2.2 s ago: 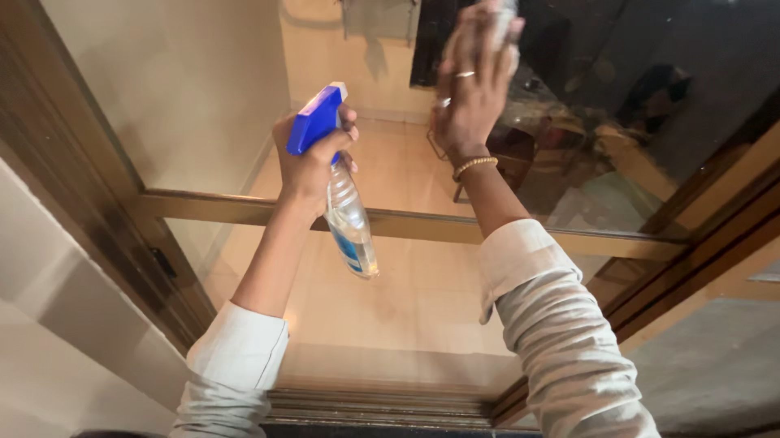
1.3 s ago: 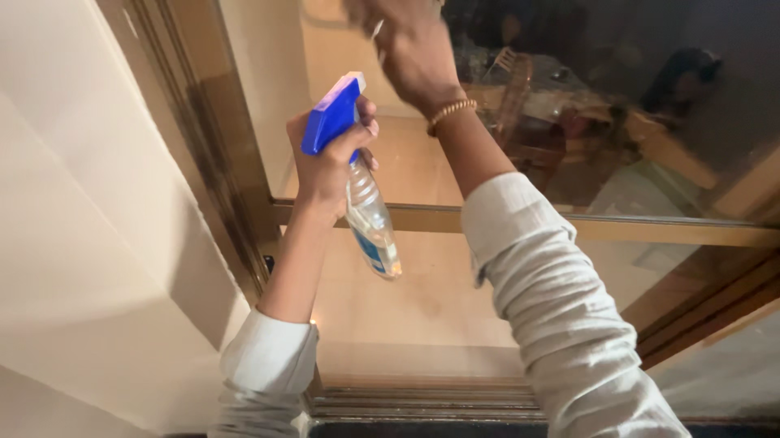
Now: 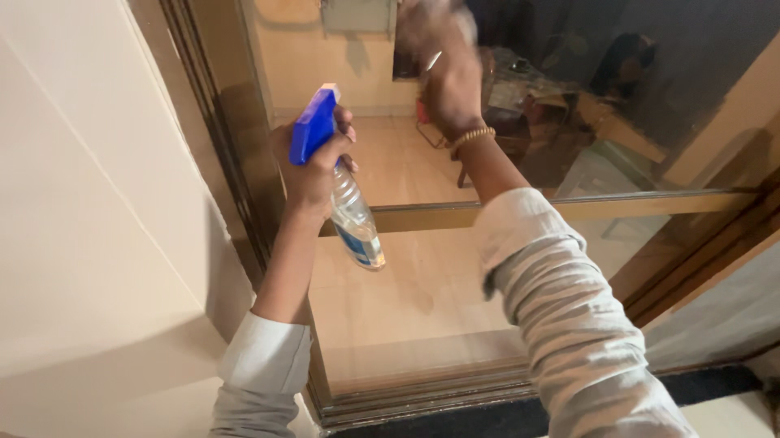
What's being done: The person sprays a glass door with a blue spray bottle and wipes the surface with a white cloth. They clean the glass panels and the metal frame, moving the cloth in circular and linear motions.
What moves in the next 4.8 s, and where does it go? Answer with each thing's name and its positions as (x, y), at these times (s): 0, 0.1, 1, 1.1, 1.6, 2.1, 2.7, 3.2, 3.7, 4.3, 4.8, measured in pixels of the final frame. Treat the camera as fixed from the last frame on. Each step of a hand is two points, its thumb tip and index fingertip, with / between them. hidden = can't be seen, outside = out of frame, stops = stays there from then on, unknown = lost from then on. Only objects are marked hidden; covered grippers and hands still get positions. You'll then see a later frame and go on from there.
clear spray bottle with blue trigger head: (342, 183) (349, 184) (467, 158) (469, 148) (488, 130) (474, 134) (447, 134) (425, 136) (442, 144) (469, 126) (504, 120)
crumpled white cloth: (441, 22) (395, 80) (594, 6) (546, 25) (532, 29) (536, 36) outside outside outside outside outside
left hand: (347, 134)/(345, 115) (356, 135)/(356, 117) (489, 97)/(481, 90) (496, 89)/(487, 80) (504, 74)/(491, 69) (488, 80)/(475, 74) (461, 83)/(449, 76) (438, 84)/(429, 75) (453, 94)/(446, 81) (483, 69)/(476, 58) (520, 61)/(514, 49)
right hand: (430, 56)/(413, 27) (408, 103)/(380, 88) (558, 47)/outside (529, 79)/(520, 38) (526, 70)/(515, 31) (515, 85)/(506, 48) (494, 47)/(481, 20) (492, 26)/outside outside (547, 23)/outside (560, 47)/outside

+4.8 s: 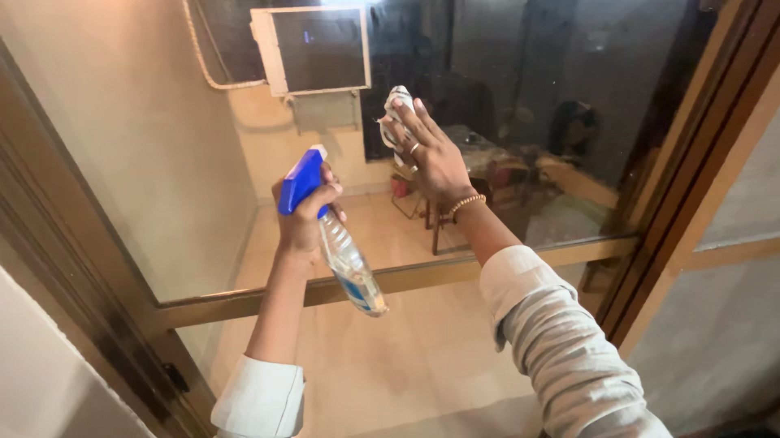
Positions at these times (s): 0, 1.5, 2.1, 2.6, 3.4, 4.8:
clear spray bottle with blue trigger head: (334, 234) (293, 240) (276, 258) (271, 265) (322, 249) (363, 224)
crumpled white cloth: (399, 117) (376, 73) (297, 137) (314, 105) (365, 163) (393, 167)
left hand: (335, 186)/(331, 177) (294, 192)/(290, 183) (280, 212)/(276, 197) (273, 219)/(273, 197) (321, 202)/(312, 185) (363, 176)/(356, 167)
right hand: (397, 161)/(381, 128) (347, 126)/(342, 88) (310, 160)/(277, 138) (313, 161)/(304, 118) (382, 194)/(359, 179) (406, 198)/(383, 183)

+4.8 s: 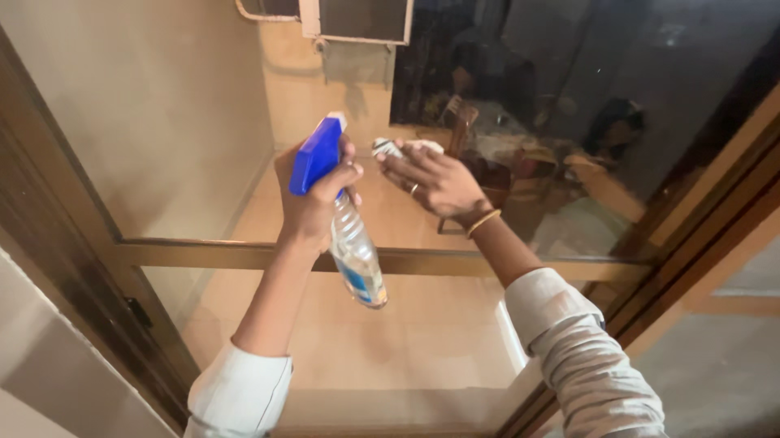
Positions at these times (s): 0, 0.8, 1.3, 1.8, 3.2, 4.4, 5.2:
clear spray bottle with blue trigger head: (345, 217) (321, 287) (371, 315) (403, 274) (383, 264) (511, 264) (442, 273)
crumpled white cloth: (402, 151) (439, 167) (462, 231) (476, 235) (486, 224) (556, 243) (539, 237)
left hand: (355, 163)/(351, 150) (333, 270)/(341, 248) (382, 305)/(381, 293) (410, 265)/(407, 252) (396, 258)/(394, 236) (523, 258)/(516, 234) (453, 273)/(448, 243)
right hand: (410, 187)/(387, 166) (442, 184)/(447, 167) (456, 246)/(461, 243) (469, 249)/(475, 238) (458, 241)/(483, 222) (556, 250)/(553, 244) (529, 239)/(538, 239)

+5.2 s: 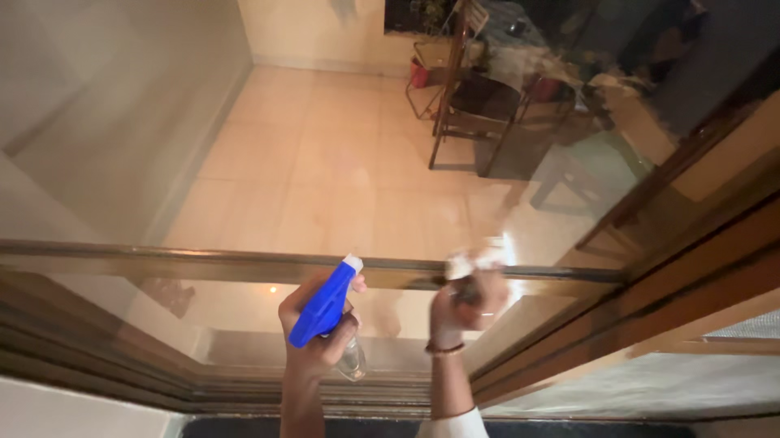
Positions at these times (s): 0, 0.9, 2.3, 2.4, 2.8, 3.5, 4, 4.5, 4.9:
clear spray bottle with blue trigger head: (336, 320) (204, 318) (316, 316) (326, 318) (343, 316) (282, 309) (266, 319) (283, 327) (347, 318)
crumpled white cloth: (480, 262) (405, 255) (385, 249) (413, 249) (451, 249) (420, 242) (408, 253) (390, 265) (544, 274)
left hand: (352, 318)/(350, 277) (229, 315)/(229, 272) (333, 312)/(331, 272) (342, 313)/(339, 272) (364, 307)/(363, 273) (304, 304)/(303, 270) (291, 316)/(291, 278) (308, 327)/(310, 290) (376, 320)/(375, 285)
right hand: (469, 261)/(476, 267) (382, 267)/(403, 250) (406, 266)/(396, 258) (422, 262)/(418, 254) (437, 270)/(460, 255) (410, 248)/(410, 243) (391, 258)/(389, 258) (390, 280)/(393, 257) (534, 274)/(546, 254)

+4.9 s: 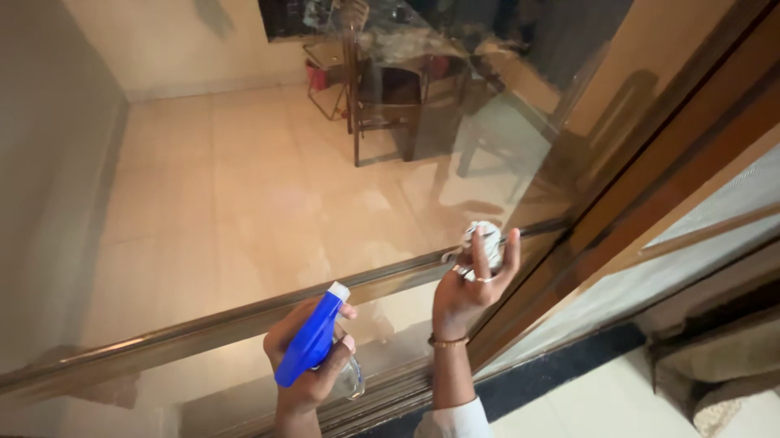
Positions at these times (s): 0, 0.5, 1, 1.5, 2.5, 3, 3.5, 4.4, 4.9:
clear spray bottle with blue trigger head: (324, 346) (394, 323) (420, 318) (392, 325) (211, 360) (217, 374) (214, 376) (332, 332) (265, 369)
crumpled white cloth: (483, 245) (530, 218) (544, 212) (479, 227) (301, 282) (267, 301) (234, 296) (435, 215) (353, 241)
left hand: (352, 338)/(341, 305) (415, 317)/(408, 284) (440, 308)/(429, 275) (406, 311)/(393, 281) (239, 348)/(226, 309) (246, 353)/(239, 345) (240, 356)/(233, 341) (346, 314)/(335, 289) (284, 345)/(267, 325)
right hand: (475, 247)/(480, 228) (520, 220)/(545, 213) (522, 219)/(537, 216) (463, 233)/(477, 227) (291, 288)/(288, 283) (268, 312)/(260, 316) (249, 309)/(240, 311) (406, 243)/(407, 228) (338, 262)/(344, 244)

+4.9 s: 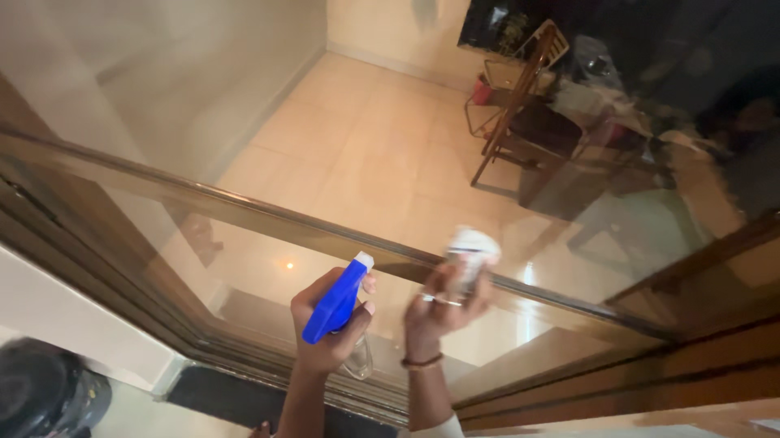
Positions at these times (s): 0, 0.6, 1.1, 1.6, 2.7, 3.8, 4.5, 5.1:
clear spray bottle with blue trigger head: (345, 315) (221, 283) (236, 286) (329, 298) (384, 311) (150, 254) (141, 278) (157, 275)
crumpled white cloth: (470, 255) (385, 256) (469, 283) (573, 289) (602, 293) (262, 207) (327, 246) (346, 245)
left hand: (369, 306)/(366, 280) (249, 282)/(257, 257) (259, 296)/(273, 271) (351, 310)/(366, 280) (406, 311)/(413, 282) (176, 263)/(185, 234) (167, 285)/(178, 254) (185, 275)/(181, 243)
right hand: (445, 265)/(462, 253) (363, 275)/(369, 256) (436, 297)/(468, 291) (504, 291)/(573, 295) (526, 292)/(585, 293) (237, 237)/(260, 205) (282, 249)/(334, 238) (329, 242)/(334, 246)

